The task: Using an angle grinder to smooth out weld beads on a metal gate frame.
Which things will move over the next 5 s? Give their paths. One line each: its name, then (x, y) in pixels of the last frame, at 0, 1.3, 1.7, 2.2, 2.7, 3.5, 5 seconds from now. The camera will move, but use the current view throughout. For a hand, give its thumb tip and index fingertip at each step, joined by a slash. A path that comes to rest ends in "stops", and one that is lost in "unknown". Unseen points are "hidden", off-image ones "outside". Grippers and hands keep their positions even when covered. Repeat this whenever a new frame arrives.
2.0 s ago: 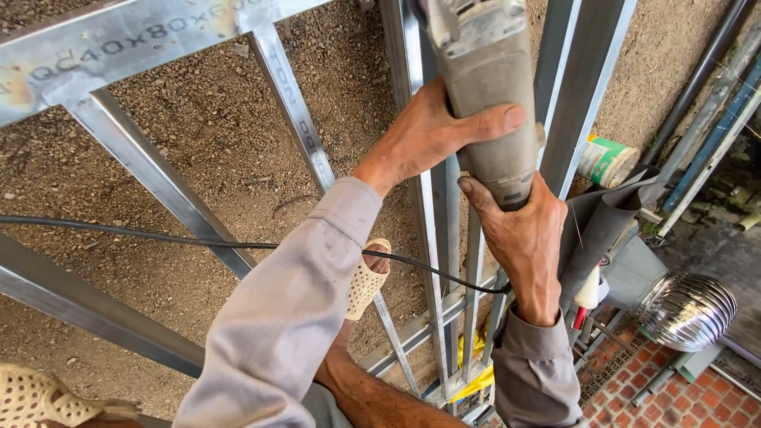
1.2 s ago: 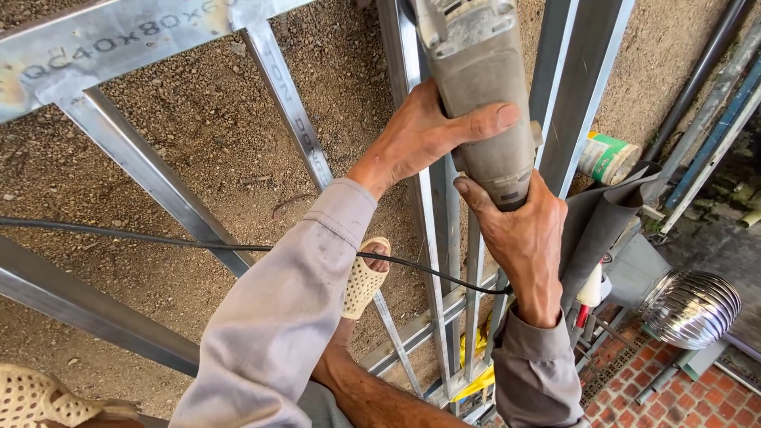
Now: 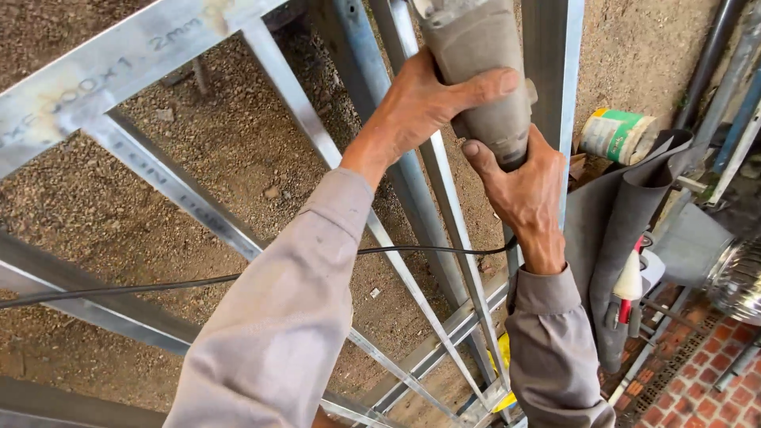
black power cord: (220, 279) (188, 268) (177, 267) (178, 274) (181, 273) (183, 274) (182, 280)
left hand: (510, 83)/(499, 51) (513, 71)/(498, 60) (504, 68)/(495, 47) (499, 73)/(494, 51) (501, 70)/(500, 52) (497, 73)/(495, 52) (491, 75)/(492, 51)
right hand: (466, 145)/(502, 157) (453, 143)/(492, 136) (455, 145)/(507, 150) (454, 153)/(507, 153) stops

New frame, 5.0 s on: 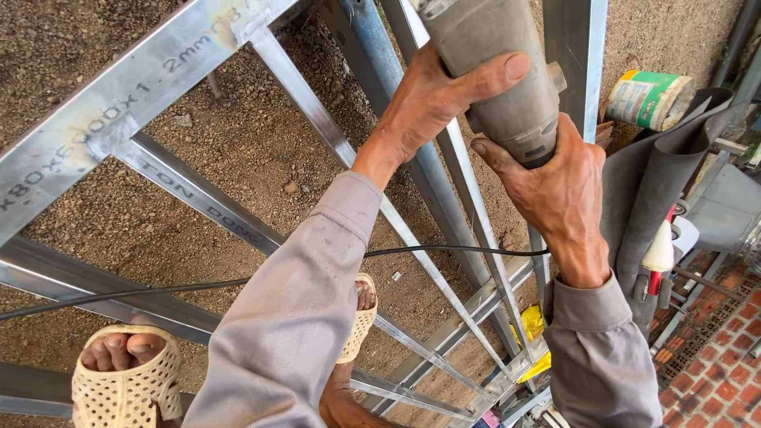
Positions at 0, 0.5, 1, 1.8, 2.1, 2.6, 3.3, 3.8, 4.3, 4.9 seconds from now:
grey angle grinder: (492, 53) (494, 58) (499, 56) (497, 83) (463, 75) (475, 86) (482, 88) (549, 133) outside outside
black power cord: (220, 283) (219, 281) (221, 277) (165, 313) (141, 325) (136, 328) (141, 319) (194, 306) (247, 358) (356, 266)
left hand: (516, 69)/(516, 37) (519, 73)/(516, 39) (523, 69)/(523, 47) (551, 92)/(520, 68) (503, 82)/(491, 60) (503, 77)/(502, 51) (505, 67)/(499, 38) (583, 107)/(561, 67) outside (671, 18)/(538, 9)
right hand: (475, 146)/(536, 142) (478, 148)/(536, 146) (478, 148)/(535, 153) (458, 162)/(481, 175) (429, 159)/(472, 178) (433, 153)/(473, 177) (438, 146)/(479, 175) (492, 181)/(532, 202) (634, 211)/(736, 226) (523, 130)/(551, 134)

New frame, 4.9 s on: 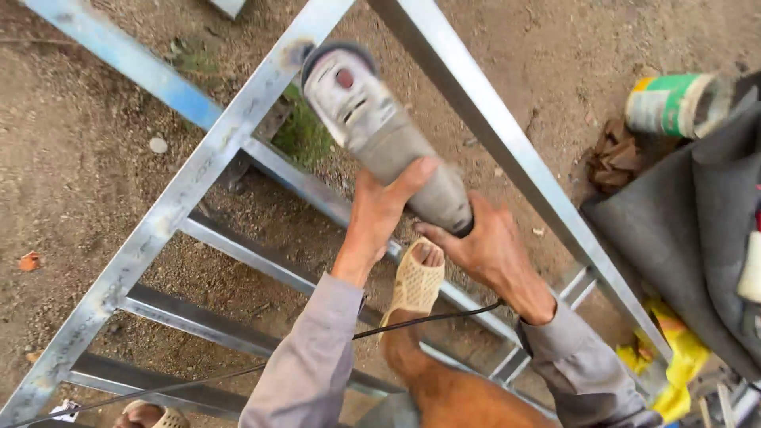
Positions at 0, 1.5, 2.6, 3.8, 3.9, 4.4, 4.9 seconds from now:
grey angle grinder: (383, 133) (382, 92) (407, 96) (412, 94) (407, 99) (409, 99) (414, 95)
black power cord: (250, 370) (270, 305) (260, 348) (265, 344) stops
left hand: (449, 152)/(399, 134) (394, 102)/(404, 81) (413, 113)/(426, 87) stops
right hand: (420, 223)/(462, 214) (411, 174)/(458, 150) (431, 173)/(476, 149) (430, 175)/(482, 164) (432, 178)/(482, 165) (433, 178)/(482, 166) (434, 177)/(483, 159)

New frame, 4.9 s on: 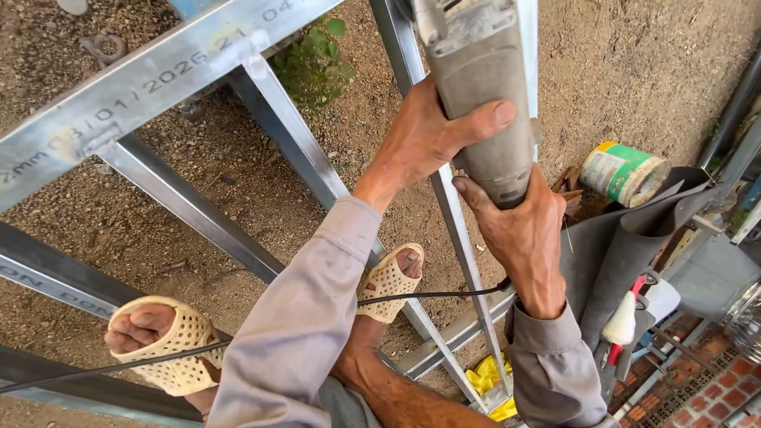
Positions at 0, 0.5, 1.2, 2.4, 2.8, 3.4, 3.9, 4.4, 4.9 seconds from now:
grey angle grinder: (480, 83) (479, 82) (479, 81) (471, 78) (490, 66) (485, 67) (489, 69) (487, 67) (490, 62)
left hand: (504, 118)/(501, 78) (505, 117)/(502, 80) (504, 117)/(500, 79) (496, 110)/(504, 76) (502, 105)/(510, 70) (503, 105)/(514, 75) (504, 106)/(514, 78) (504, 105)/(512, 78) (503, 102)/(515, 70)

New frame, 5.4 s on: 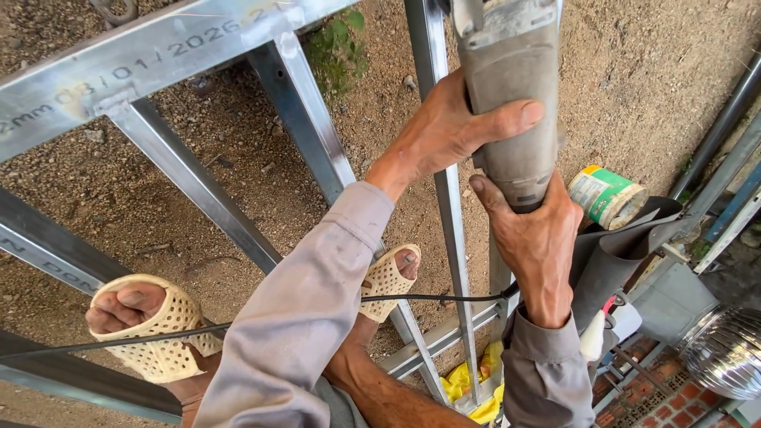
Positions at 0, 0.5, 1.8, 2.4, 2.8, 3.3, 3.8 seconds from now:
grey angle grinder: (511, 78) (514, 79) (513, 78) (610, 63) (593, 37) (585, 48) (611, 35)
black power cord: (212, 328) (212, 329) (212, 329) (433, 280) (450, 252) (436, 267) (462, 232)
left hand: (530, 116)/(534, 84) (533, 118)/(537, 83) (536, 120)/(535, 86) (662, 87)/(621, 60) (651, 29)/(606, 9) (642, 57)/(600, 49) (679, 15)/outside
right hand: (471, 180)/(518, 185) (474, 182)/(520, 183) (473, 182)/(516, 187) (544, 145)/(541, 177) (537, 112)/(539, 146) (530, 133)/(536, 159) (556, 100)/(563, 128)

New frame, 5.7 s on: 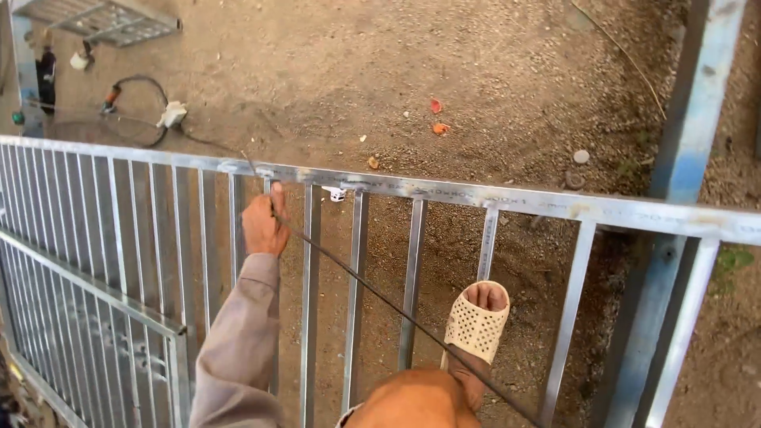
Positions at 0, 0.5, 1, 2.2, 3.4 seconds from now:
black power cord: (357, 277) (448, 250) (541, 306) outside outside
left hand: (285, 189)/(285, 211) (359, 161)/(350, 197) (445, 300)/(444, 271) outside outside

